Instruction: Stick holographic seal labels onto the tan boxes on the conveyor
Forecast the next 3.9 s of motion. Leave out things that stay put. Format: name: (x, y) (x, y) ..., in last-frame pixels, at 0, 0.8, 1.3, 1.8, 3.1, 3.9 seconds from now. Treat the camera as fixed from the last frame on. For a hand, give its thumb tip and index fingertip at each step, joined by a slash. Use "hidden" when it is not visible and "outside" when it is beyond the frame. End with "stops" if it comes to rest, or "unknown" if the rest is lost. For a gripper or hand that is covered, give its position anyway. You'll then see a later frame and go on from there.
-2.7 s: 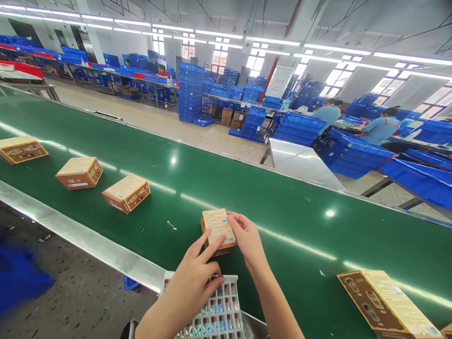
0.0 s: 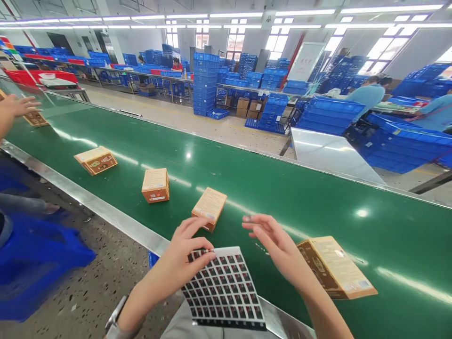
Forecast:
holographic label sheet: (220, 287) (230, 300) (246, 309) (260, 312) (239, 305) (258, 316)
tan box: (210, 208) (228, 216) (241, 222) (256, 231) (309, 253) (309, 253)
tan box: (155, 185) (155, 185) (155, 185) (155, 185) (229, 216) (250, 226)
left hand: (212, 250)/(213, 259) (229, 264)/(229, 269) (245, 275)/(243, 280) (255, 284)/(256, 287) (230, 262)/(231, 269) (254, 279)/(255, 288)
right hand: (252, 227)/(247, 225) (235, 202)/(233, 207) (247, 210)/(248, 215) (272, 215)/(272, 216) (238, 200)/(236, 205) (261, 208)/(267, 207)

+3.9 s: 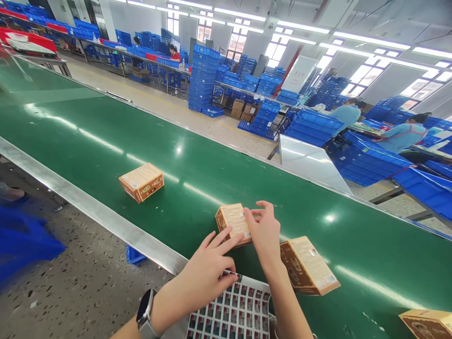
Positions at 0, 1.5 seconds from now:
holographic label sheet: (233, 311) (189, 261)
tan box: (234, 224) (281, 232)
tan box: (141, 182) (183, 205)
left hand: (233, 275)/(233, 284) (179, 237)/(181, 240)

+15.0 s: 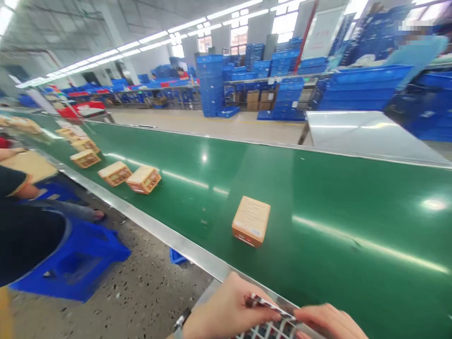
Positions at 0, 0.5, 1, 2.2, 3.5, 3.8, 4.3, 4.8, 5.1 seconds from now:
holographic label sheet: (270, 322) (260, 309) (251, 297) outside (269, 324) (240, 289) (250, 290) (263, 304) (275, 309)
tan box: (251, 221) (251, 221) (251, 221) (306, 254) (423, 297) stops
tan box: (143, 179) (143, 179) (143, 179) (143, 179) (143, 179) (143, 179) (223, 213) (235, 219) (246, 223)

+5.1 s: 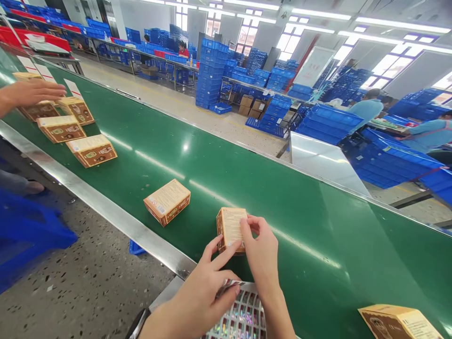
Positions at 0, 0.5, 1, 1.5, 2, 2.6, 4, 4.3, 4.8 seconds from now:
holographic label sheet: (240, 314) (251, 320) (222, 319) (221, 314) (214, 313) (226, 329) (214, 316) (178, 272) (203, 305)
tan box: (233, 230) (248, 239) (407, 334) stops
tan box: (167, 202) (167, 202) (167, 202) (167, 202) (222, 229) (236, 239) (327, 295) stops
tan box: (92, 151) (92, 151) (92, 151) (92, 151) (92, 151) (92, 151) (92, 151) (92, 151) (204, 215)
left hand: (232, 286)/(242, 294) (240, 305)/(249, 312) (227, 271)/(214, 287) (212, 268)/(201, 286) (201, 278)/(207, 292) (220, 302)/(224, 318) (216, 265)/(209, 289) (166, 223)/(169, 236) (194, 251)/(193, 270)
right hand: (244, 217)/(243, 224) (264, 222)/(269, 221) (235, 281)/(229, 270) (246, 252)/(244, 241) (237, 213)/(233, 216) (247, 225)/(246, 233) (231, 280)/(223, 283) (265, 265)/(260, 263) (228, 213)/(224, 215)

